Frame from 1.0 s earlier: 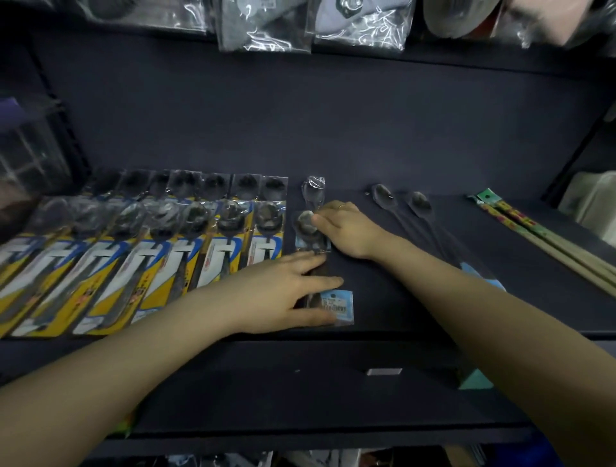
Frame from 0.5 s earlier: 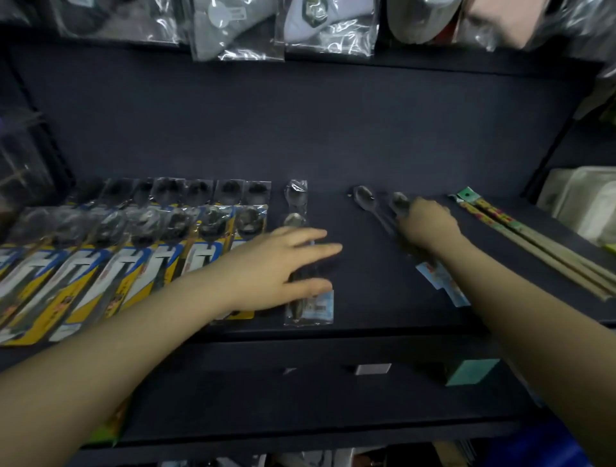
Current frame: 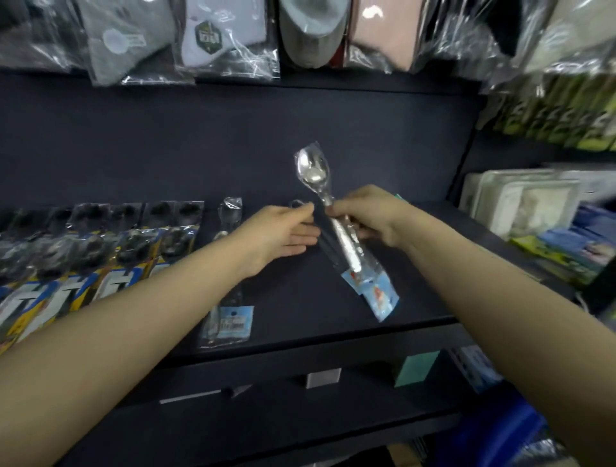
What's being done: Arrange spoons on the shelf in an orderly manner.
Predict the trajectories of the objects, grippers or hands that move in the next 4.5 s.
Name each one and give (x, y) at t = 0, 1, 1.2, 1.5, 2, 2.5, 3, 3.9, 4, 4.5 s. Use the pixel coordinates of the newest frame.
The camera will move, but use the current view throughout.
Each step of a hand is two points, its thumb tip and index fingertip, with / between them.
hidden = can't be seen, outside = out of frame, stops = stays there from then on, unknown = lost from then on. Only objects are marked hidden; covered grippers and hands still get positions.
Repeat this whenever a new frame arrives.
metal spoon in clear sleeve with blue label: (345, 231) (288, 220) (277, 216) (267, 208) (252, 226) (253, 228) (259, 228) stops
metal spoon in clear sleeve with blue label: (330, 248) (330, 248) (330, 248) (330, 248) (330, 248) (330, 248) (335, 252) (300, 231) (305, 233) (295, 248)
left hand: (317, 206)/(322, 220) (282, 196)/(293, 199) (282, 205)/(295, 205) (273, 211)/(280, 221) (242, 277)/(238, 252) (240, 310)/(244, 254) (281, 252)/(285, 247) (285, 200)/(288, 205) (283, 204)/(288, 207) (299, 233)/(304, 240)
right hand: (324, 213)/(338, 218) (300, 254)/(289, 235) (292, 238)/(286, 235) (270, 233)/(274, 240) (250, 257)/(255, 250) (250, 248)/(260, 229) (332, 254)/(340, 252) (323, 259)/(307, 239) (326, 261)/(318, 219) (300, 264)/(303, 271)

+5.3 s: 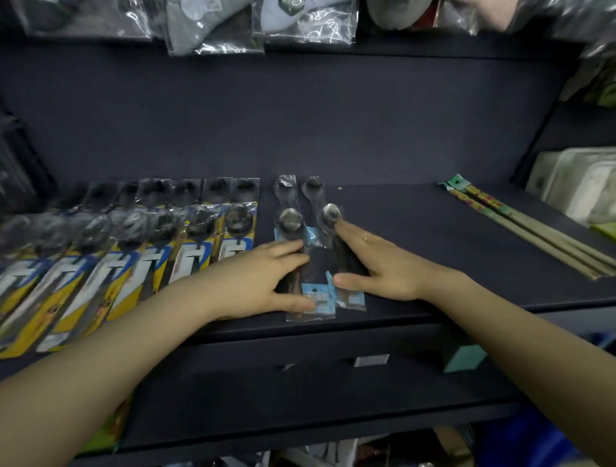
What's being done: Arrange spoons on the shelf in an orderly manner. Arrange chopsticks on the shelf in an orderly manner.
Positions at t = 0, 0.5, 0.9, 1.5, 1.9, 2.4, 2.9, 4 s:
wooden chopstick pack with green header: (516, 231) (516, 231) (504, 223) (486, 238) (475, 243) (480, 233) (503, 234) (514, 223)
wooden chopstick pack with green header: (528, 226) (528, 226) (528, 226) (528, 226) (508, 228) (505, 229) (531, 228) (536, 221)
wooden chopstick pack with green header: (542, 224) (542, 224) (542, 224) (542, 224) (515, 224) (533, 218) (557, 222) (554, 213)
left hand: (316, 306)/(317, 251) (321, 297)/(316, 249) (428, 246)/(412, 229) (511, 243)/(498, 219) (514, 247)/(488, 218) (519, 236)/(505, 214) (565, 269)/(542, 236) (561, 258)/(535, 218)
right hand: (326, 279)/(330, 220) (331, 263)/(329, 214) (491, 218)/(484, 213) (517, 243)/(499, 240) (521, 244)/(511, 218) (534, 231)/(519, 221) (561, 263)/(538, 226) (554, 229)/(547, 218)

